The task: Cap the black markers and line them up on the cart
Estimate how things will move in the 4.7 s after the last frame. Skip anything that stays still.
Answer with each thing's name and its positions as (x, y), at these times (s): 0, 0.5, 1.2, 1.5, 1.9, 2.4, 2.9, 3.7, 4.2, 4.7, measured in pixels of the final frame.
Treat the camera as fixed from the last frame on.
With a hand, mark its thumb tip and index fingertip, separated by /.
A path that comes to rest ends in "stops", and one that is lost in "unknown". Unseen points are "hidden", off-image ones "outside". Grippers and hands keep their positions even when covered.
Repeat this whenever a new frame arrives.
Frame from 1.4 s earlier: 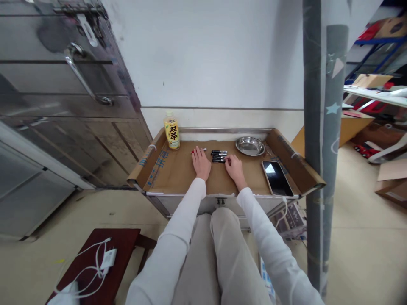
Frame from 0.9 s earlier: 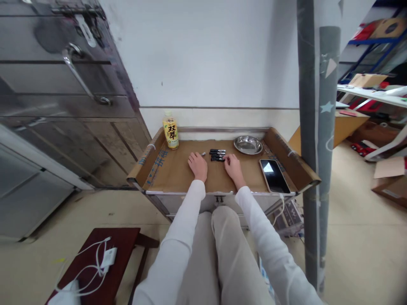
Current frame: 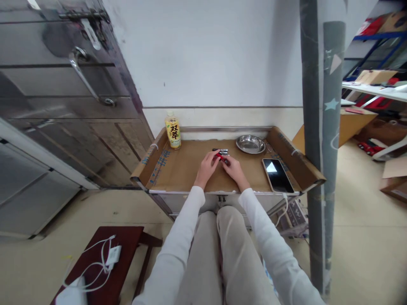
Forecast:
left hand: (219, 159)/(220, 151) (206, 153)/(205, 149) (215, 163)/(216, 162) (215, 163)/(218, 161) (216, 163)/(217, 163) (215, 162)/(215, 162) (208, 158)/(209, 157) (204, 161)/(202, 154) (204, 161)/(201, 154) (216, 164)/(217, 163)
right hand: (222, 162)/(219, 157) (222, 161)/(219, 159) (220, 162)/(216, 160) (221, 163)/(217, 162) (224, 163)/(220, 163) (227, 162)/(224, 160) (233, 160)/(230, 156) (233, 162)/(231, 157) (232, 161)/(228, 159) (225, 164)/(223, 164)

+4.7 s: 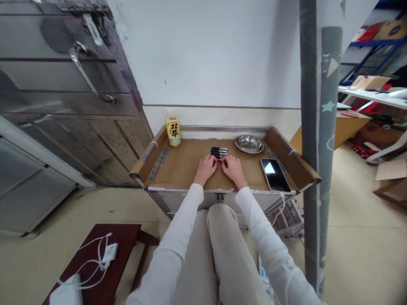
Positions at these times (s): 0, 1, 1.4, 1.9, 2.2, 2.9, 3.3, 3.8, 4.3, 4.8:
red marker: (219, 160) (220, 154) (221, 154) (220, 154) (221, 156) (219, 155) (215, 154) (202, 154) stops
left hand: (215, 163)/(216, 162) (219, 156)/(220, 156) (219, 157)/(220, 156) (216, 157)/(219, 155) (221, 163)/(219, 162) (219, 157)/(219, 155) (217, 155)/(219, 151) (202, 154)/(205, 154) (209, 156)/(213, 155) (214, 160)/(217, 159)
right hand: (224, 163)/(222, 163) (226, 156)/(224, 156) (225, 156)/(222, 156) (226, 155)/(224, 155) (230, 154)/(228, 154) (233, 155)/(229, 154) (222, 162)/(222, 146) (227, 160)/(222, 158) stops

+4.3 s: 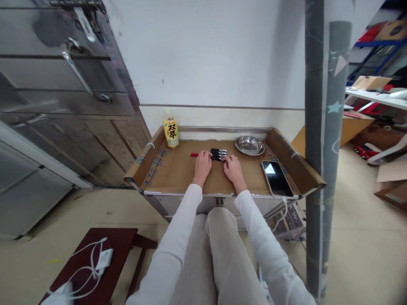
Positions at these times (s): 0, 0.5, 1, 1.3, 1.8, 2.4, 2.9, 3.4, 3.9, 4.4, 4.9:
black marker: (219, 159) (220, 159) (219, 159) (219, 159) (219, 159) (220, 159) (220, 158) (219, 162) (214, 159) (203, 157) (201, 157)
left hand: (208, 158)/(212, 157) (214, 162)/(217, 161) (215, 161)/(216, 161) (214, 162)/(216, 161) (214, 162)/(216, 162) (215, 163)/(219, 162) (215, 162)/(221, 156) (219, 163)/(219, 162) (216, 160)/(218, 157) (204, 159)/(206, 157) (203, 159)/(205, 157)
right hand: (226, 162)/(222, 161) (225, 162)/(223, 161) (224, 163)/(222, 161) (224, 163)/(223, 162) (224, 162)/(222, 162) (223, 162)/(221, 162) (223, 162)/(220, 162) (231, 158)/(227, 159) (221, 165)/(218, 150) (222, 165)/(217, 155) (224, 164)/(219, 160)

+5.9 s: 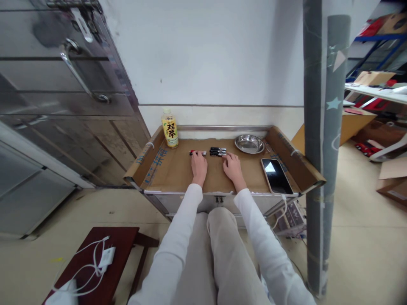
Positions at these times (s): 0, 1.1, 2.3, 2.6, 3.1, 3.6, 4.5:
black marker: (218, 154) (218, 154) (219, 155) (219, 156) (218, 160) (214, 156) (198, 157)
left hand: (202, 158)/(203, 154) (212, 159)/(214, 159) (212, 160)/(219, 151) (218, 163)/(220, 156) (218, 161)/(217, 160) (216, 158)/(217, 156) (202, 159)/(203, 156)
right hand: (226, 161)/(222, 157) (226, 162)/(223, 159) (222, 161)/(219, 160) (225, 158)/(223, 157) (230, 157)/(228, 158) (219, 165)/(220, 148) (225, 162)/(222, 159)

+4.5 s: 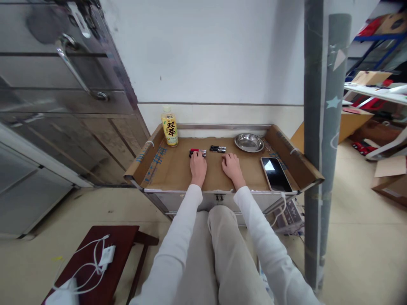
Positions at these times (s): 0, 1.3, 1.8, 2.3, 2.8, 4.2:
left hand: (202, 158)/(203, 155) (203, 157)/(204, 155) (202, 157)/(203, 154) (203, 158)/(205, 155) (213, 152)/(214, 151) (214, 154)/(214, 152)

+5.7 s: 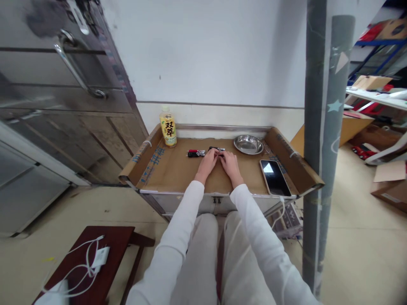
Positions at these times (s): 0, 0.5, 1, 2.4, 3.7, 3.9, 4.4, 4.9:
black marker: (219, 152) (220, 151) (218, 153) (196, 159) stops
left hand: (216, 157)/(220, 154) (216, 158)/(221, 150) (218, 156)/(218, 154) (201, 159)/(201, 156) (212, 160)/(211, 159) (214, 160)/(214, 159) (212, 157)/(216, 151) (219, 159)/(219, 158)

